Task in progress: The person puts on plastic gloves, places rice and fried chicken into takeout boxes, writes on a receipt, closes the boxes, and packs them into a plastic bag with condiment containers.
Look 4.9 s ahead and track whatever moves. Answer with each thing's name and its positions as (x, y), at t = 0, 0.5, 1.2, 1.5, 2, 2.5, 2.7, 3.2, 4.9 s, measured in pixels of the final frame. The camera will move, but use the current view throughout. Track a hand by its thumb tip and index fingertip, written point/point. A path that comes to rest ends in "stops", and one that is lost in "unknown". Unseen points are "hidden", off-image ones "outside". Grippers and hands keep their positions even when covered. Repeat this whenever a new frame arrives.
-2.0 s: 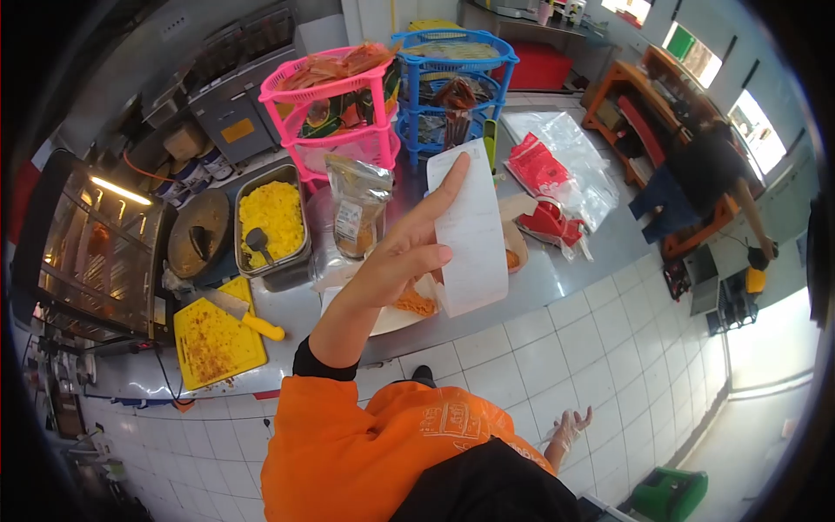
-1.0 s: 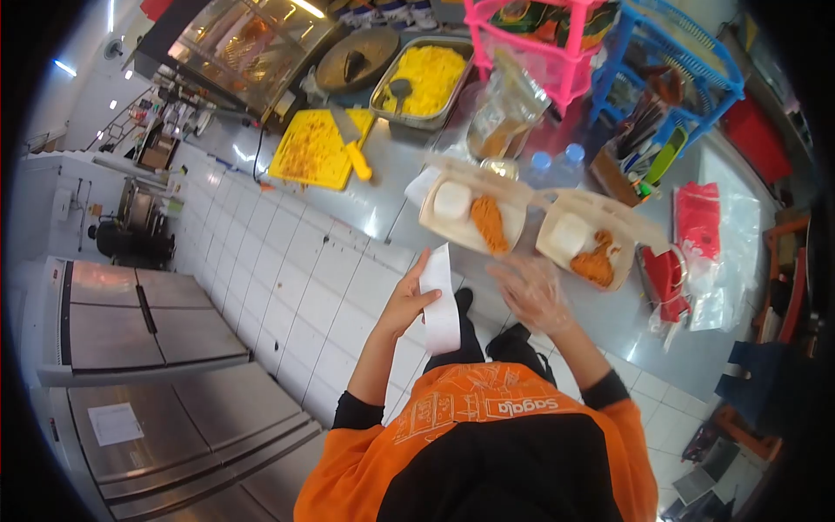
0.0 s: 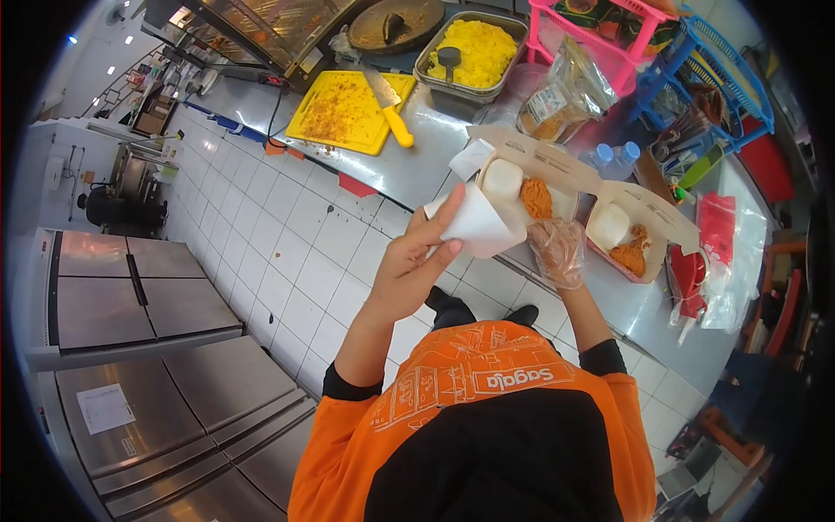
white paper receipt: (475, 222) (425, 255) (440, 227) (474, 240) (498, 237) hidden hidden hidden hidden
left hand: (455, 241)/(453, 183) (390, 203)/(418, 169) (434, 218)/(443, 196) (471, 246)/(472, 225) (487, 234)/(472, 215) (326, 274)/(320, 264) (285, 241)/(284, 234) (258, 245)/(259, 243) (128, 58)/(125, 55)
right hand: (535, 236)/(536, 233) (528, 240)/(533, 236) (523, 236)/(534, 236) (531, 239)/(542, 243) (534, 241)/(539, 233) (339, 257)/(342, 236) (309, 216)/(321, 203) (212, 143)/(217, 140) (143, 9)/outside

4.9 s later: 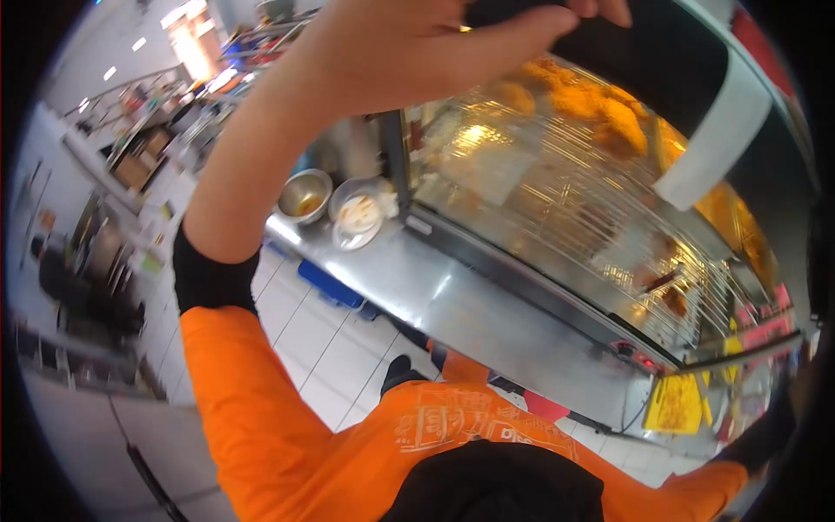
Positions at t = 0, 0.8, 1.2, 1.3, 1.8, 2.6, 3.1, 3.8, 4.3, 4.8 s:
red and cream takeout box: hidden hidden (718, 458) (639, 426) (539, 346) hidden hidden hidden hidden hidden
paper-wrapped rice ball: hidden hidden hidden hidden hidden hidden hidden hidden (295, 213) (196, 300)

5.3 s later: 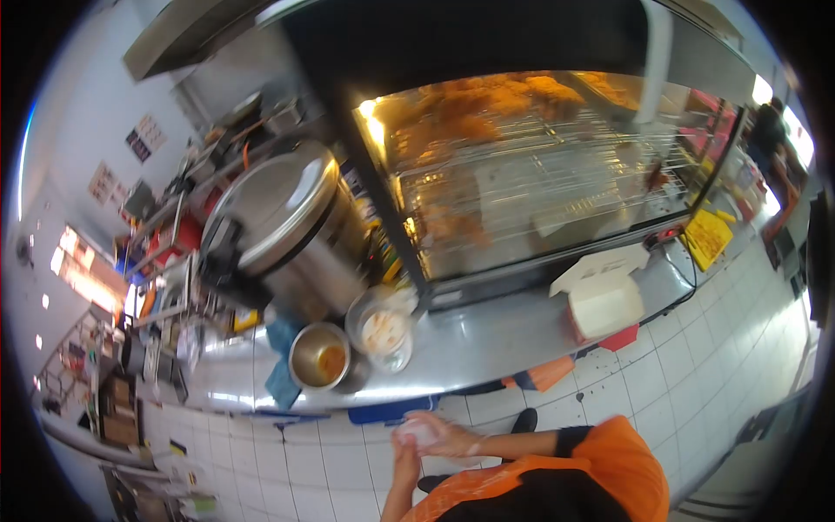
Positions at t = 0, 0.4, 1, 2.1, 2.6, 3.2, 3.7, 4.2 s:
paper-wrapped rice ball: (414, 432) (595, 288) (576, 300) stops
left hand: (412, 439)/(407, 427) (477, 265)/(427, 240) (475, 244)/(424, 225) (538, 361)/(508, 356) (567, 355)/(555, 329) (567, 363)/(559, 337) (513, 443)/(499, 428) (530, 463)/(515, 458)
right hand: (418, 454)/(410, 420) (593, 300)/(598, 277) (661, 215)/(663, 204) (661, 194)/(660, 181) (669, 181)/(668, 177) (658, 132)/(657, 124) (675, 148)/(672, 133) (640, 164)/(634, 144)

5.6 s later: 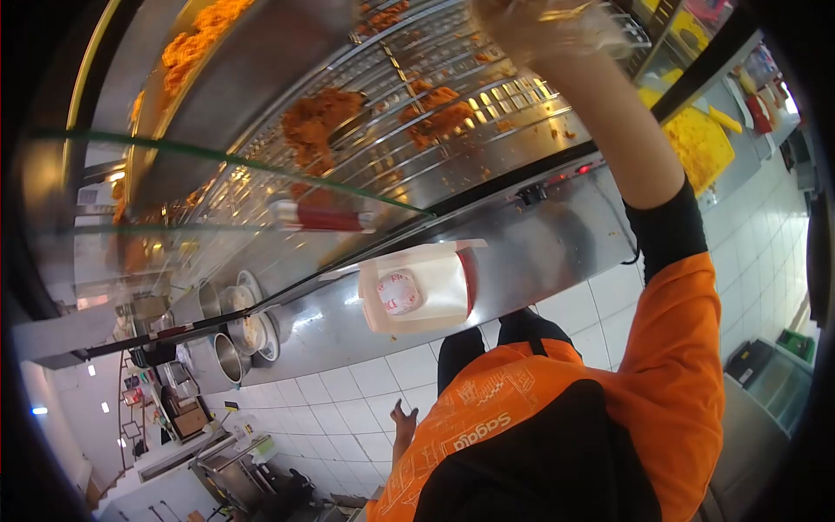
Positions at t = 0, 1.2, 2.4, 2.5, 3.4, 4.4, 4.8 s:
red and cream takeout box: (416, 287) (416, 287) (416, 287) (416, 287) (416, 287) (403, 288) (380, 294)
paper-wrapped rice ball: (399, 292) (399, 292) (399, 292) (399, 292) (399, 292) (389, 302) (368, 310)
long white order receipt: (65, 334) (65, 334) (65, 334) (65, 334) (65, 334) (315, 314) (280, 359)
fried chicken piece: hidden outside outside outside (565, 4) stops
left hand: (416, 408)/(396, 397) (441, 390)/(437, 383) (430, 372)/(425, 363) (423, 365)/(417, 357) (406, 391)/(411, 382) (316, 336)/(307, 312) (286, 374)/(276, 359)
right hand: outside (450, 39)/(435, 10) outside (613, 0)/outside (359, 99)/(338, 74) (448, 283)/(457, 244) (432, 276)/(429, 244)

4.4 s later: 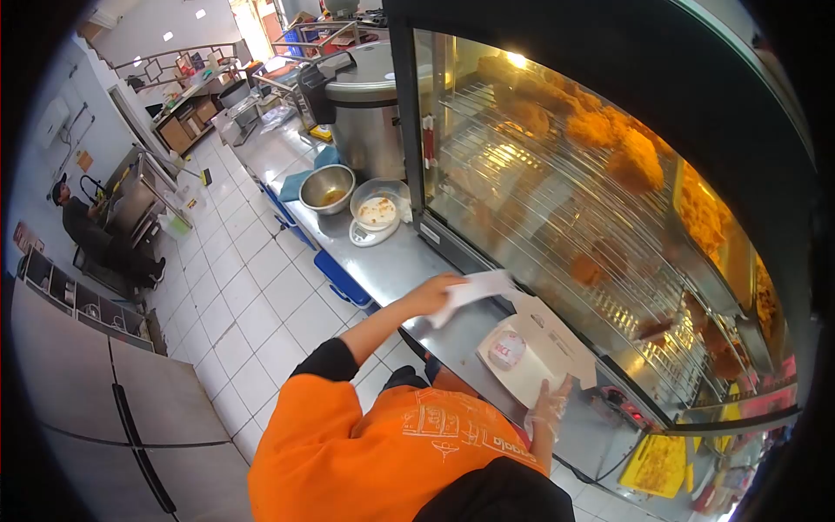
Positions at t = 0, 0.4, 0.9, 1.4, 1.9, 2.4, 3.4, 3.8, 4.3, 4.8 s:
red and cream takeout box: (526, 355) (512, 340) (449, 308) (400, 247) (387, 259) (417, 285) (418, 284) (425, 277) stops
paper-wrapped rice ball: (506, 348) (491, 335) (432, 297) (383, 235) hidden hidden hidden hidden hidden hidden
long white order receipt: (470, 291) (371, 255) (361, 244) (330, 245) (330, 245) (330, 245) hidden hidden hidden hidden
left hand: (447, 298)/(469, 283) (355, 265)/(369, 251) (362, 271)/(357, 247) (360, 256)/(352, 225) (392, 264)/(394, 237) (409, 279)/(402, 248) (401, 261)/(405, 243) (395, 272)/(392, 240) (377, 271)/(373, 247) (443, 361)/(424, 342)
right hand: (546, 384)/(571, 374) (541, 370)/(562, 357) (487, 341)/(498, 331) (451, 283)/(469, 272) (395, 293)/(413, 275) (435, 318)/(467, 310) (425, 298)/(461, 290) (432, 330)/(466, 312) (528, 473)/(555, 477) outside

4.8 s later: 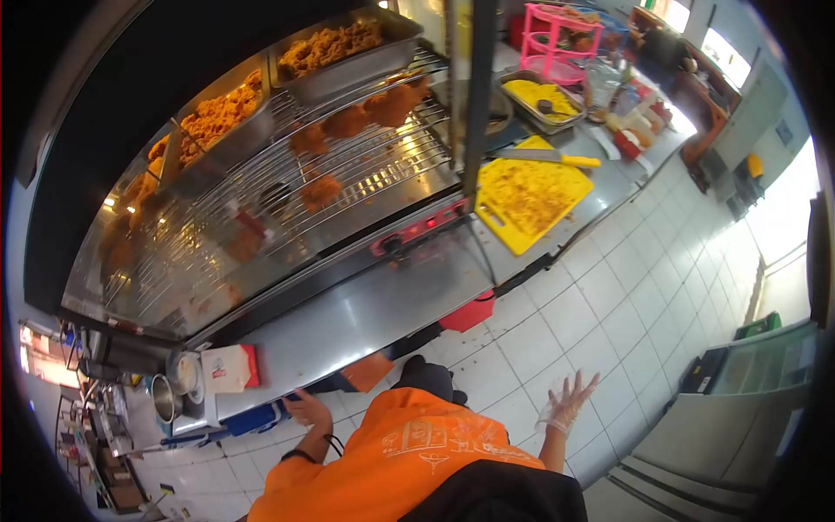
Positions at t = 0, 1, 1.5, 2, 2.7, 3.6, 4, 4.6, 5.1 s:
sliding glass door with red handle: (202, 254) (196, 212) (398, 131) (629, 77) hidden hidden hidden hidden hidden
left hand: (298, 387)/(280, 393) (216, 214)/(210, 236) (365, 153)/(333, 171) (701, 215)/(696, 186) (685, 142)/(658, 121) (574, 130)/(561, 122) (642, 157)/(640, 156) (644, 163)/(634, 166) (652, 141)/(644, 155)
right hand: (593, 385)/(595, 373) (628, 300)/(614, 306) (689, 271)/(679, 265) (713, 184)/(705, 182) (670, 111)/(657, 110) (656, 116)/(650, 113) (644, 115)/(638, 112) (626, 113)/(622, 111) (642, 124)/(639, 123)

